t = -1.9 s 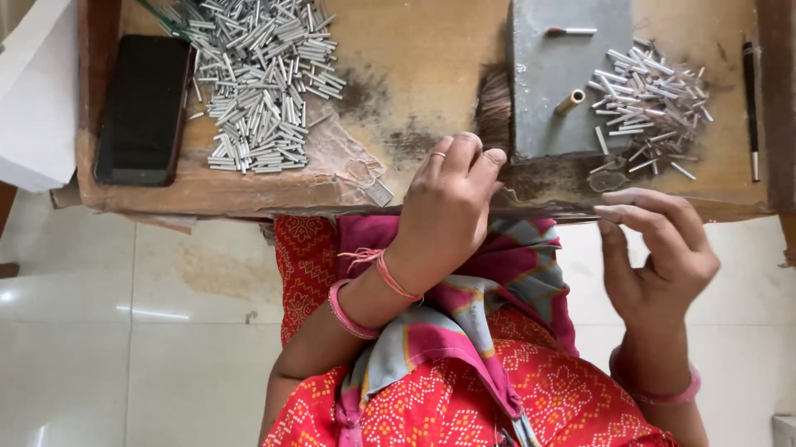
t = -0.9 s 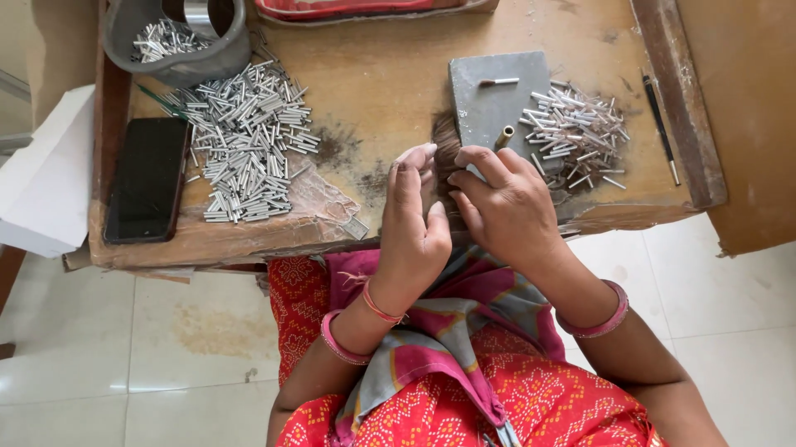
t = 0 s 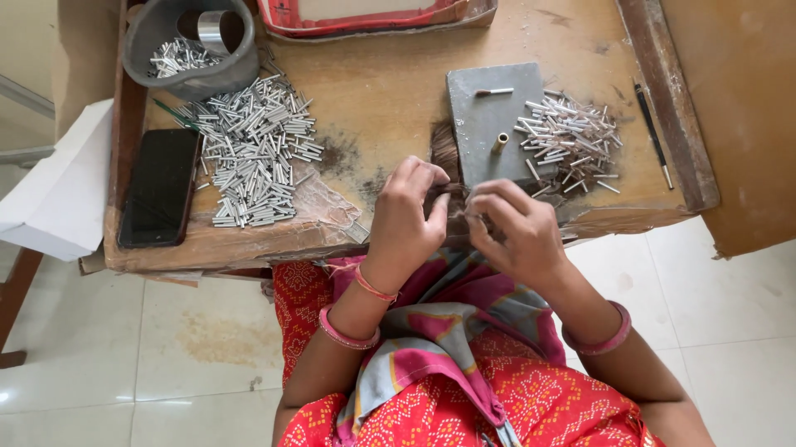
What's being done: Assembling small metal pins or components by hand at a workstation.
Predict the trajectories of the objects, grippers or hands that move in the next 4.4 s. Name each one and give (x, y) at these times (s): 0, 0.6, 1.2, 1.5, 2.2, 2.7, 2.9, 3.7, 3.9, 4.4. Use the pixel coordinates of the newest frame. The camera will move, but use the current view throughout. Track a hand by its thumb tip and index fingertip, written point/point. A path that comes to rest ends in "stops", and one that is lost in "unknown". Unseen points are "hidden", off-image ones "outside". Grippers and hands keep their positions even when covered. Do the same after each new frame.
small silver metal ferrule: hidden hidden hidden hidden hidden (497, 229) (498, 232) (503, 240) (505, 245) (502, 246)
small tuft of brown bristles: (451, 187) (472, 218) (495, 251) (494, 250) (497, 238) (499, 229) (502, 232) (513, 239) (515, 245) (510, 246)
left hand: (440, 196)/(442, 184) (438, 215)/(450, 202) (483, 249)/(483, 246) (486, 252)/(482, 248) (302, 173)/(302, 165) (484, 230)/(492, 222) (499, 237)/(509, 227) (495, 248)/(495, 243) (500, 251)/(489, 246) (498, 253)/(487, 249)
right hand: (472, 216)/(476, 206) (472, 243)/(475, 233) (501, 269)/(494, 257) (492, 264)/(500, 240) (512, 221)/(515, 212) (512, 229)/(502, 225) (524, 230)/(511, 229) (524, 249)/(525, 243) (525, 250)/(526, 244) (519, 252)/(519, 244)

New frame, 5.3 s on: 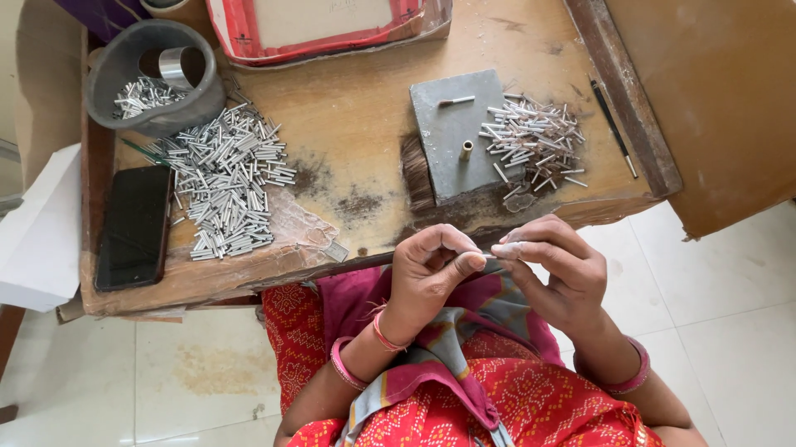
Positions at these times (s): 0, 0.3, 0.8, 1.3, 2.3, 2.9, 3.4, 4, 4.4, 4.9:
small silver metal ferrule: (488, 256) (489, 255) (476, 245) (483, 255) (490, 260) (491, 260) (492, 258) hidden hidden hidden
left hand: (478, 259)/(473, 255) (487, 258)/(475, 257) (467, 247)/(460, 249) (473, 252)/(470, 257) (484, 259)/(474, 264) (489, 261)/(474, 261) (487, 257)/(476, 266) (515, 285)/(502, 275) (463, 241)/(455, 242) (396, 213)/(391, 214)
right hand: (500, 263)/(502, 242) (496, 257)/(499, 240) (507, 259)/(520, 253) (493, 260)/(497, 247) (499, 260)/(508, 252) (501, 262)/(507, 255) (497, 263)/(505, 258) (550, 275)/(507, 225) (591, 133)/(601, 131) (627, 146)/(637, 139)

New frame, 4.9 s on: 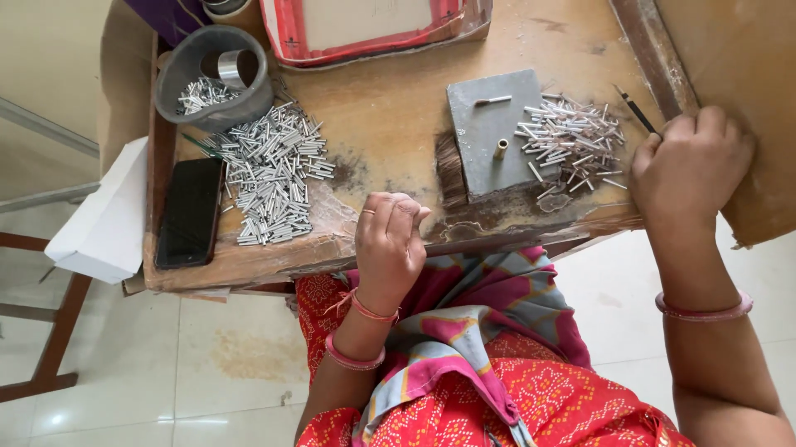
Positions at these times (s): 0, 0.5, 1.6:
thin black-handled brush tool: (647, 124) (507, 244) (525, 230)
small silver metal ferrule: hidden (456, 232) (408, 218)
left hand: (424, 211)/(418, 211) (445, 220)/(445, 218) (427, 226)/(420, 222)
right hand: (667, 153)/(678, 146) (525, 254)/(532, 242) (547, 235)/(555, 230)

